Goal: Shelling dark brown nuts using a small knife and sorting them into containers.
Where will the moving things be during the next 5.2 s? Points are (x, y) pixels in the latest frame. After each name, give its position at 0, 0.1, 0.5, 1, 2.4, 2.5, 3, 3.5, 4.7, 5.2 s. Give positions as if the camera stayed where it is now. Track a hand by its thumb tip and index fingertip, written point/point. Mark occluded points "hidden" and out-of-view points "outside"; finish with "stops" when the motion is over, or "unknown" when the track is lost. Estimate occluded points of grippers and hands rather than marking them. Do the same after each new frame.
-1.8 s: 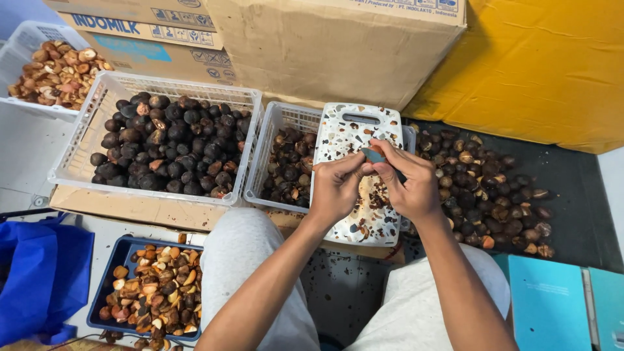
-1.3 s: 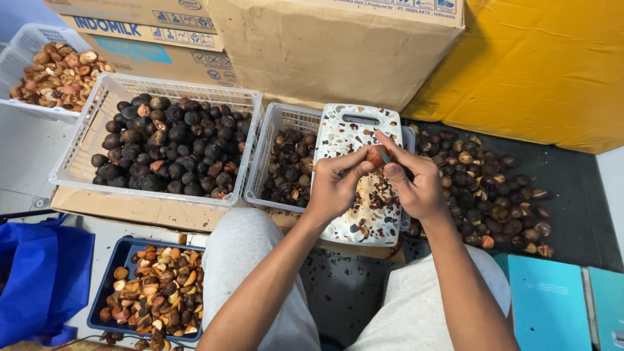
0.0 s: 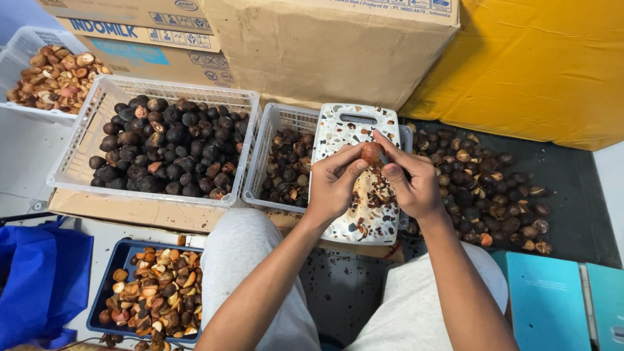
right hand: (390, 164)/(378, 137) (386, 164)/(375, 133) (380, 169)/(371, 146) (393, 159)/(383, 133) (388, 154)/(379, 131) (378, 161)/(376, 127) (375, 169)/(378, 135) (384, 157)/(373, 142) (389, 159)/(379, 141) (382, 173)/(377, 139)

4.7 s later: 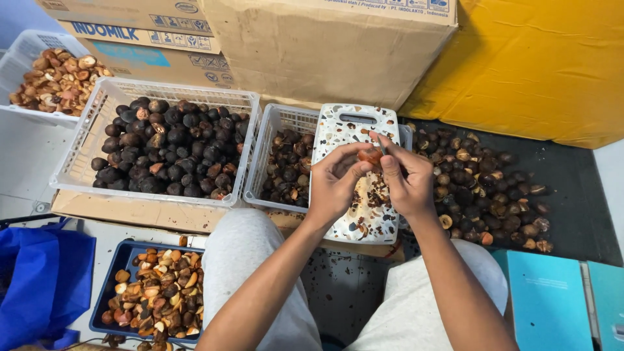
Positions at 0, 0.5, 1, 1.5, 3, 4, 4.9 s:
small knife with teal handle: (390, 159) (390, 169) (382, 174) (395, 160) (382, 169) (380, 169) (378, 164)
left hand: (374, 161)/(371, 141) (378, 164)/(376, 149) (371, 166)/(372, 154) (379, 169)/(377, 154) (368, 162)/(369, 144) (366, 162)/(372, 148) (366, 158)/(366, 142)
right hand: (388, 158)/(378, 140) (381, 171)/(376, 138) (374, 177)/(365, 148) (401, 150)/(380, 143) (370, 170)/(368, 140) (370, 169)/(367, 144) (373, 164)/(366, 140)

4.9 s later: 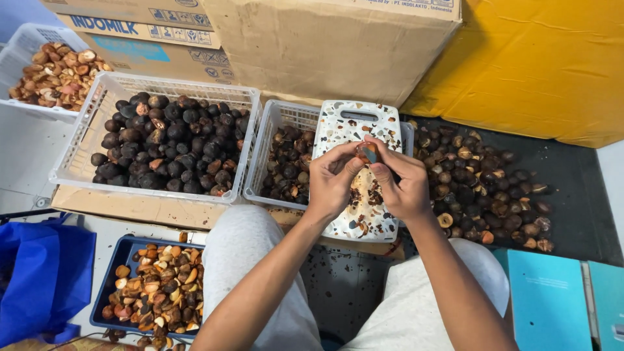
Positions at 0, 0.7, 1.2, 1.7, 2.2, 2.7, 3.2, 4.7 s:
left hand: (367, 156)/(367, 139) (361, 152)/(367, 140) (361, 152)/(366, 135) (365, 153)/(364, 134) (374, 164)/(374, 152) (366, 155)/(371, 140) (361, 160)/(372, 147) (371, 162)/(373, 149)
right hand: (373, 162)/(367, 138) (381, 165)/(373, 136) (385, 153)/(369, 136) (369, 161)/(370, 125) (374, 158)/(370, 139) (375, 164)/(375, 133) (381, 155)/(371, 141) (375, 163)/(368, 141)

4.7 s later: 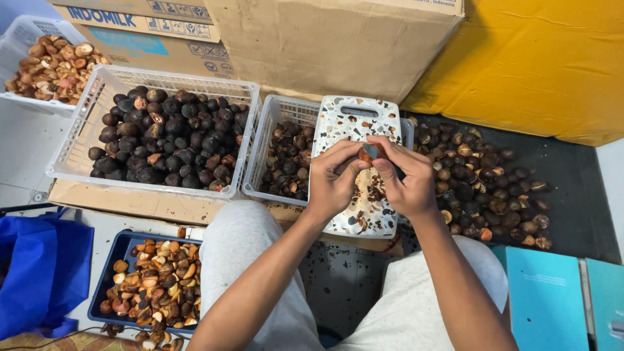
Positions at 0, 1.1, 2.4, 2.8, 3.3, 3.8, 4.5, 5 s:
small knife with teal handle: (381, 158) (384, 157) (424, 140) (387, 156) (398, 179) (551, 178) outside (550, 219)
reddish-brown partly peeled nut: (368, 154) (368, 156) (371, 155) (310, 128) hidden hidden hidden hidden
left hand: (372, 156)/(374, 144) (376, 161)/(377, 151) (376, 164)/(374, 145) (304, 126)/(309, 120) (149, 248)/(160, 240) (140, 277)/(137, 279) (305, 118)/(306, 145) (333, 135)/(336, 137)
right hand: (375, 157)/(368, 135) (377, 158)/(368, 141) (434, 126)/(419, 98) (384, 170)/(384, 165) (394, 183)/(377, 161) (540, 172)/(544, 138) (612, 190)/(606, 201) (534, 230)/(530, 227)

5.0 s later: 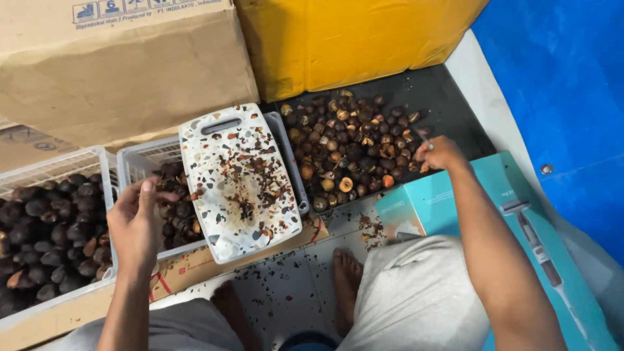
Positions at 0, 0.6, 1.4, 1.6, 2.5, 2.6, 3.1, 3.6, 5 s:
small knife with teal handle: (427, 143) (403, 154) (454, 133) (446, 138) (427, 139) (426, 137) (366, 161) (394, 142) (381, 137)
left hand: (150, 181)/(161, 178) (171, 181)/(178, 177) stops
right hand: (420, 158)/(417, 156) (397, 168)/(403, 166) (437, 139)/(439, 139) (442, 143)/(439, 142) (419, 150)/(432, 140) (418, 146)/(423, 145) (362, 178)/(367, 165) (387, 149)/(391, 150) (370, 143)/(374, 136)

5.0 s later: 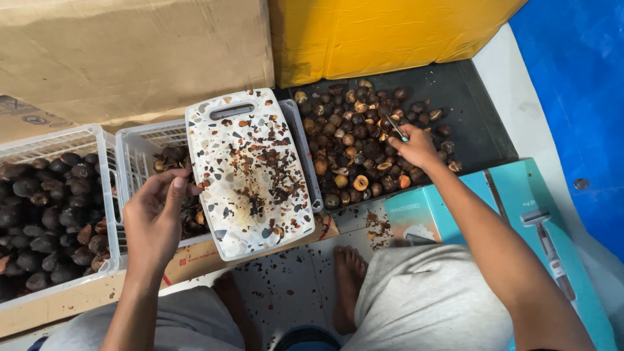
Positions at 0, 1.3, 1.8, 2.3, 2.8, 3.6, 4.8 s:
small knife with teal handle: (402, 135) (384, 124) (332, 121) (255, 172) (270, 186) (261, 196) (262, 201)
dark brown round nut: hidden (374, 126) (314, 125) (242, 183) (249, 190) (246, 193) (242, 196)
left hand: (180, 178)/(188, 173) (170, 181)/(180, 175) (197, 188)/(204, 181) (228, 194)/(233, 181) (239, 201)/(239, 187) (242, 198)/(236, 184) (243, 205)/(238, 190)
right hand: (390, 141)/(394, 132) (375, 139)/(381, 124) (315, 143)/(320, 129) (247, 189)/(258, 178) (262, 174)/(255, 186) (262, 214)/(267, 207) (265, 217)/(269, 212)

